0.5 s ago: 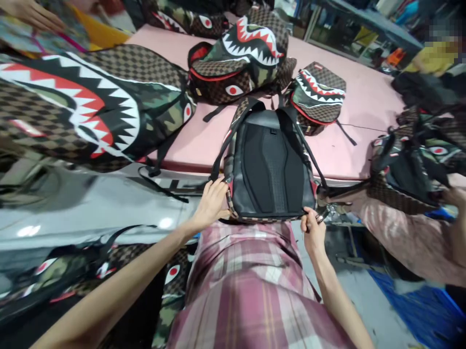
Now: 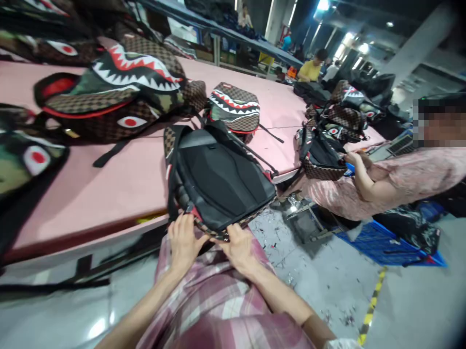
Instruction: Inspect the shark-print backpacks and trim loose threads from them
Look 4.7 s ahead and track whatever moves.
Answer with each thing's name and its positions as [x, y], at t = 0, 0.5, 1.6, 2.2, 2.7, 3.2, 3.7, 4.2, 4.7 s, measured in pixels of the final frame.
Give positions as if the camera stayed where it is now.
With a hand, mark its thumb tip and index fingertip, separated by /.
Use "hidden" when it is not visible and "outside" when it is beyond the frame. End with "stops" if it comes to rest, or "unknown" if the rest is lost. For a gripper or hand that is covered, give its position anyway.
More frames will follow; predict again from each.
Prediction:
checkered shark-print backpack with red lining: [218, 179] [219, 183] [208, 188] [188, 196] [190, 204] [187, 205] [190, 212] [193, 214] [191, 211]
small metal thread snips: [225, 236] [222, 239] [272, 214] [258, 220] [237, 175] [197, 158] [203, 196] [205, 196] hidden
left hand: [209, 228]/[197, 212] [199, 211]/[193, 207] [189, 224]/[185, 221] [154, 219]/[162, 213] [159, 226]/[162, 236] [180, 160]/[177, 159] [179, 187]/[184, 188] [192, 167]/[189, 169] [181, 203]/[188, 197]
right hand: [215, 237]/[224, 232] [218, 239]/[209, 235] [260, 218]/[261, 221] [250, 226]/[252, 228] [233, 166]/[226, 160] [204, 156]/[204, 159] [210, 185]/[208, 187] [211, 188]/[208, 191] unknown

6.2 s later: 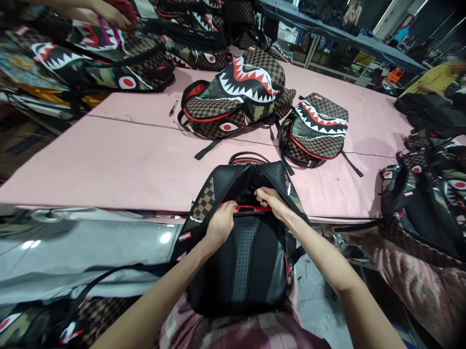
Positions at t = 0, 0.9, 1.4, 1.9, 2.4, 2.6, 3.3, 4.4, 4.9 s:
checkered shark-print backpack with red lining: [240, 240] [241, 239] [242, 240] [245, 237] [242, 237] [242, 237] [241, 234] [241, 217] [242, 208]
small metal thread snips: [254, 193] [265, 207] [270, 215] [269, 203] [268, 197] [267, 195] [266, 188] [312, 171] [312, 172]
left hand: [234, 208]/[240, 205] [239, 202]/[242, 209] [253, 198]/[255, 199] [249, 193]/[250, 197] [245, 195]/[248, 198] [245, 194]/[248, 198] [190, 167]/[200, 160] [206, 152]/[208, 154] unknown
right hand: [254, 190]/[254, 197] [253, 202]/[253, 203] [273, 213]/[269, 215] [267, 203]/[265, 197] [258, 194]/[259, 192] [257, 191]/[256, 194] [271, 189]/[264, 185] [301, 171]/[298, 172] [302, 172]/[302, 175]

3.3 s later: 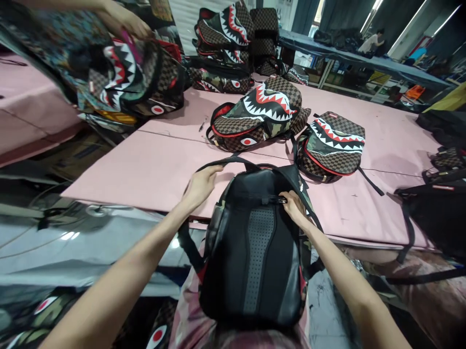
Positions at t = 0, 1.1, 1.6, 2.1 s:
checkered shark-print backpack with red lining: [255, 244] [257, 227] [257, 219] [257, 227]
small metal thread snips: [280, 201] [327, 186] [328, 188] [326, 193]
left hand: [216, 177]/[224, 171] [229, 164]/[230, 166] unknown
right hand: [286, 202]/[279, 197] [317, 186]/[313, 187] [317, 187]/[316, 190] [316, 190]/[315, 197]

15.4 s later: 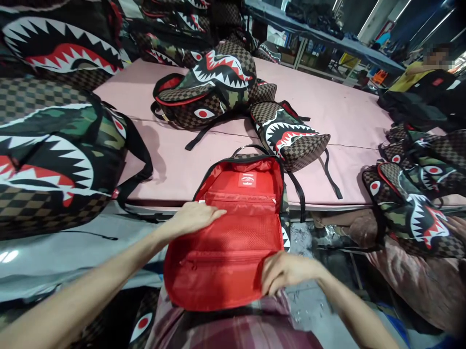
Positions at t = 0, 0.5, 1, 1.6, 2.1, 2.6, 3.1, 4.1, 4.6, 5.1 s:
checkered shark-print backpack with red lining: [227, 233] [227, 236] [226, 230] [222, 235] [232, 237] [232, 234] [234, 235] [237, 229] [232, 229] [225, 248]
small metal thread snips: hidden hidden hidden [226, 204] [246, 202] hidden hidden hidden hidden hidden
right hand: [267, 274]/[265, 278] [280, 178]/[280, 177] [265, 186]/[266, 186] [233, 203]/[231, 199] [242, 204]/[245, 201] [242, 183]/[244, 184] [230, 194]/[238, 195] [289, 153]/[285, 149] [293, 213]/[289, 213] [269, 232]/[274, 234]

